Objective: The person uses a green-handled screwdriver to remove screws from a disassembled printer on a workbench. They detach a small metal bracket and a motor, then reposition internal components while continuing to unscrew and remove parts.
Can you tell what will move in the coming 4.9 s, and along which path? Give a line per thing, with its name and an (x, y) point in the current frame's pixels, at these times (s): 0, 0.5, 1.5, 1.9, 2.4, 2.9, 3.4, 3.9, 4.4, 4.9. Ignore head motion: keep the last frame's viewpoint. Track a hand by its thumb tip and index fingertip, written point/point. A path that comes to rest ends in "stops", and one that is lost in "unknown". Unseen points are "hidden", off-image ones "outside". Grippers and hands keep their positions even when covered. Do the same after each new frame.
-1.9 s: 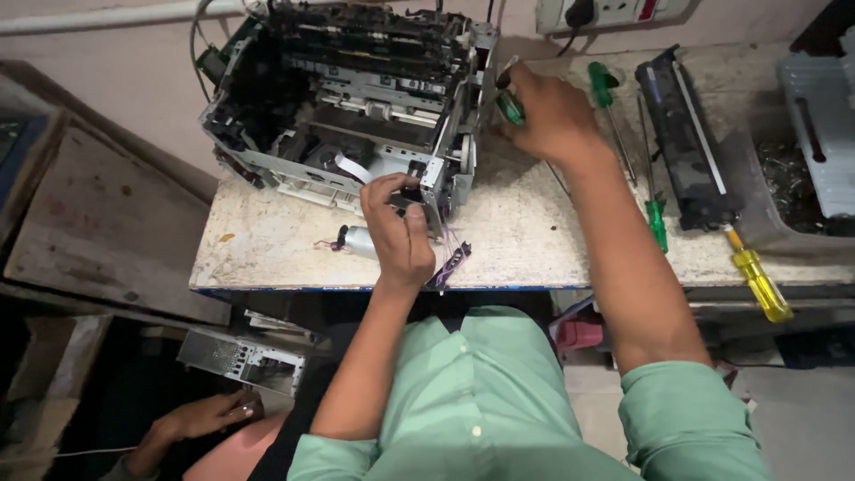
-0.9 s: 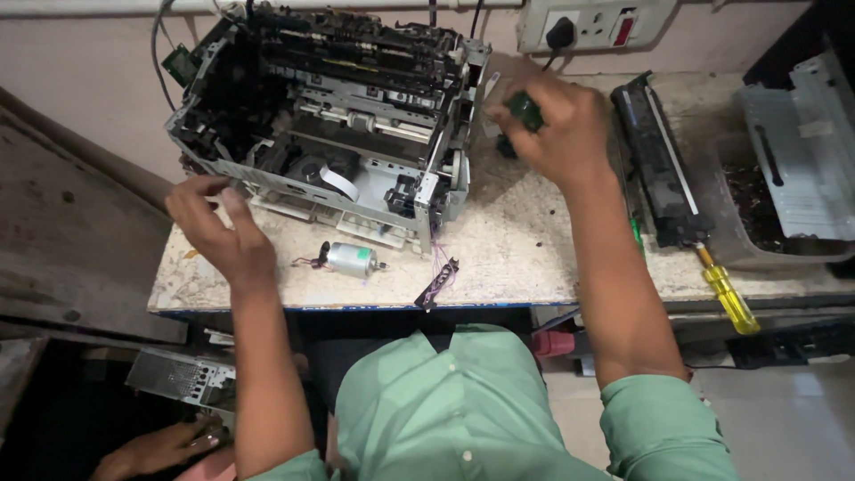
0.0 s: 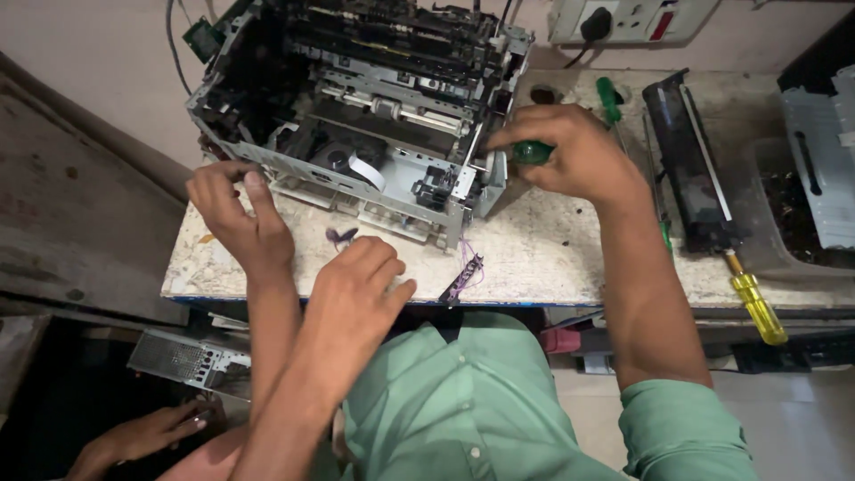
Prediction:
disassembled printer chassis: (361, 107) (358, 111) (377, 122) (372, 124) (356, 125) (366, 125) (365, 128) (363, 129) (359, 115) (369, 125)
large green-handled screwdriver: (530, 152) (522, 164) (510, 215) (639, 167) (481, 109) (489, 132) (477, 146) (465, 163) (520, 107) (531, 130)
left hand: (253, 161)/(252, 170) (268, 181)/(260, 181) (475, 252)/(432, 201) (460, 248)/(427, 199) (454, 257)/(424, 211) (445, 272)/(430, 220) (443, 275)/(429, 221) (435, 270)/(429, 219) (473, 259)/(444, 201) (498, 272)/(455, 209)
right hand: (528, 176)/(493, 146) (527, 181)/(492, 148) (497, 214)/(472, 188) (696, 141)/(658, 97) (515, 74)/(512, 35) (446, 110)/(491, 103) (428, 109)/(464, 118) (430, 121)/(458, 126) (474, 67)/(517, 77) (489, 79)/(525, 101)

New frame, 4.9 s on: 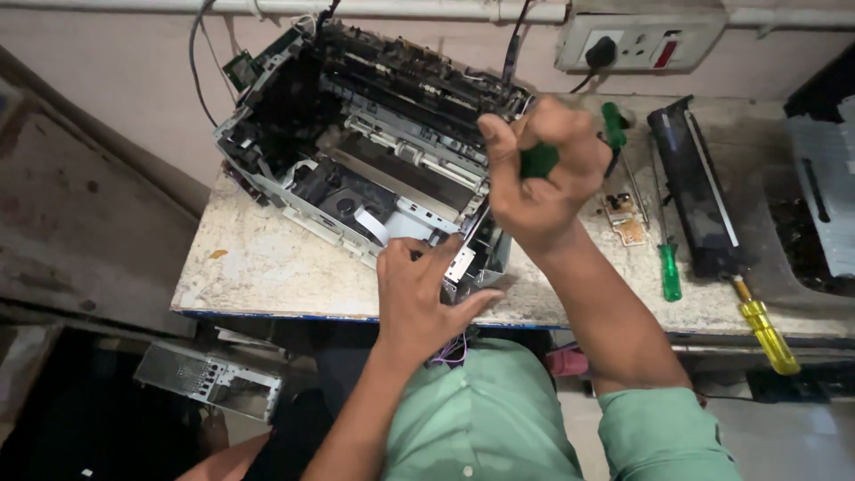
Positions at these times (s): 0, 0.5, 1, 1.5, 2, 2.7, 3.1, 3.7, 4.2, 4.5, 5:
disassembled printer chassis: (377, 154) (378, 145) (377, 153) (389, 147) (405, 144) (447, 145) (445, 146) (435, 158) stops
large green-handled screwdriver: (532, 166) (527, 164) (580, 134) (664, 170) (680, 249) (726, 267) (715, 250) (682, 265) (627, 264) (626, 263) (633, 279)
left hand: (500, 298)/(459, 236) (488, 269)/(464, 227) (482, 277)/(461, 238) (490, 274)/(459, 235) (512, 252)/(485, 212) (535, 261)/(506, 220) (535, 262)/(510, 219) (526, 282)/(533, 281) (536, 281)/(533, 266) (531, 276)/(526, 267) (525, 271)/(523, 268)
right hand: (492, 117)/(526, 138) (490, 128)/(530, 147) (554, 101)/(600, 108) (763, 123)/(745, 107) (724, 239)/(774, 238) (749, 261)/(784, 278) (729, 248)/(761, 262) (748, 261)/(761, 263) (682, 251)/(692, 249) (681, 251)/(689, 251) (686, 277)/(710, 274)

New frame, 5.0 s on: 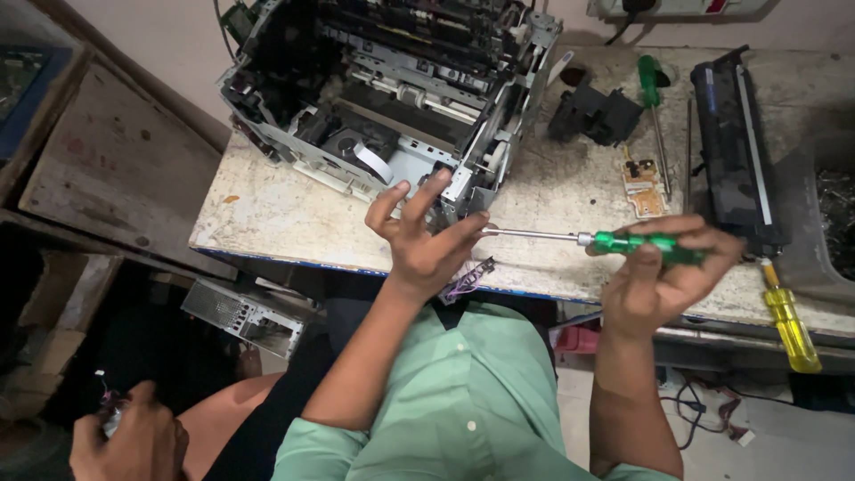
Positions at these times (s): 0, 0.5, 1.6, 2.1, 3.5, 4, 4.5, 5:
disassembled printer chassis: (390, 94) (390, 94) (382, 90) (384, 88) (383, 92) (386, 88) (384, 89) (372, 96)
large green-handled screwdriver: (597, 240) (598, 246) (603, 241) (609, 241) (606, 238) (597, 229) (589, 230) (567, 254)
left hand: (486, 225)/(481, 221) (489, 226)/(484, 221) (493, 228)/(449, 205) (503, 237)/(480, 221) (495, 236)/(480, 220) (483, 217)/(448, 176) (480, 216)/(449, 175) (448, 225)/(439, 184)
right hand: (651, 241)/(684, 241) (652, 257)/(691, 259) (658, 247)/(696, 254) (664, 251)/(702, 248) (661, 242)/(692, 237) (652, 243)/(688, 239) (640, 243)/(675, 242) (565, 274)/(575, 250)

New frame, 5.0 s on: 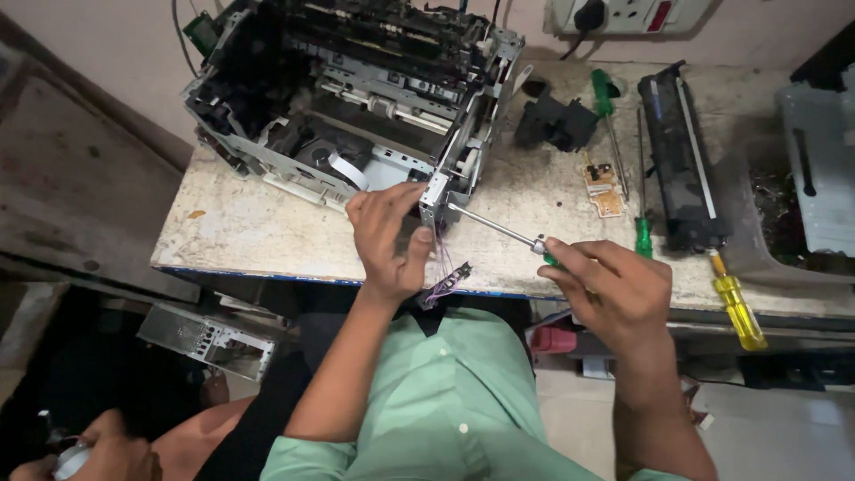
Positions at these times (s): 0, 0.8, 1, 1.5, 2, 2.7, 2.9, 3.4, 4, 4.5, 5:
disassembled printer chassis: (354, 103) (356, 99) (343, 100) (332, 99) (332, 105) (330, 106) (334, 105) (347, 105) (347, 108) (358, 106) (351, 103)
large green-handled screwdriver: (545, 250) (528, 245) (520, 254) (519, 249) (522, 253) (519, 258) (528, 251) (532, 253) (532, 255) (541, 253) (538, 237)
left hand: (432, 227)/(421, 187) (424, 215)/(418, 187) (417, 222)/(415, 194) (416, 225)/(412, 196) (417, 228)/(413, 202) (415, 232)/(411, 204) (418, 232)/(414, 203) (425, 229)/(419, 201) stops
right hand: (543, 269)/(553, 244) (530, 261)/(524, 235) (515, 275)/(521, 246) (519, 256)/(532, 255) (517, 278)/(527, 257) (516, 278)/(533, 263) (526, 273)/(543, 247) (524, 267)/(547, 246) (526, 272)/(554, 249) (536, 267)/(564, 257) (534, 251)/(551, 242)

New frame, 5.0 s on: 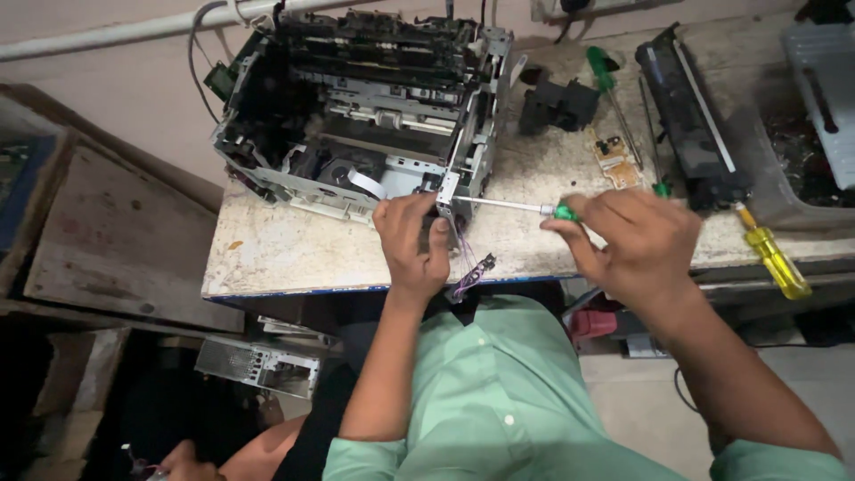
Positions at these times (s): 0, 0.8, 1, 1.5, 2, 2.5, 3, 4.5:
disassembled printer chassis: (363, 116) (357, 118) (361, 115) (370, 114) (374, 111) (384, 109) (397, 101) (375, 100)
large green-handled screwdriver: (552, 210) (552, 213) (551, 203) (558, 188) (562, 198) (562, 206) (573, 193) (622, 105)
left hand: (447, 219)/(435, 197) (450, 209)/(443, 190) (449, 208)/(442, 190) (461, 195)/(453, 175) (460, 199)/(452, 175) (467, 199)/(457, 176) (471, 195)/(461, 175) (467, 202)/(452, 177)
right hand: (550, 223)/(565, 212) (554, 228)/(568, 203) (550, 213)/(561, 196) (559, 205)/(572, 179) (561, 216)/(569, 190) (567, 218)/(567, 209) (581, 199)/(587, 182) (600, 132)/(620, 127)

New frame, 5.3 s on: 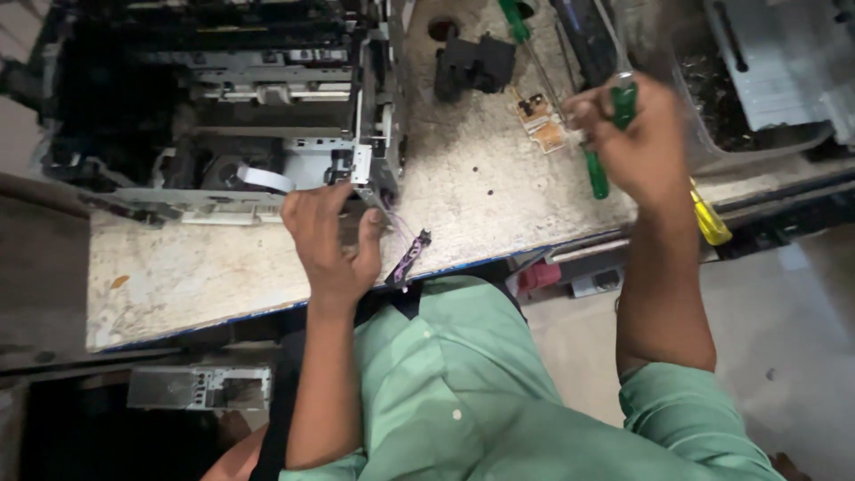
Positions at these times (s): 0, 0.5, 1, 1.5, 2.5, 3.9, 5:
disassembled printer chassis: (224, 99) (223, 100) (220, 100) (233, 103) (233, 103) (233, 103) (248, 93)
large green-handled screwdriver: (624, 80) (627, 108) (561, 146) (534, 178) (491, 228) (506, 229) (497, 206)
small metal bracket: hidden hidden hidden (345, 243) (362, 253) (387, 235) (374, 208)
left hand: (376, 210)/(351, 186) (374, 208)/(350, 185) (368, 214)/(343, 187) (401, 251)/(379, 240) (400, 241)/(384, 234) (415, 240)/(389, 218) (404, 215)/(354, 197)
right hand: (582, 108)/(588, 115) (599, 137)/(616, 126) (587, 153)/(583, 151) (471, 213)/(513, 210) (498, 245)/(499, 212) (513, 245)/(511, 216) (502, 225)/(505, 195)

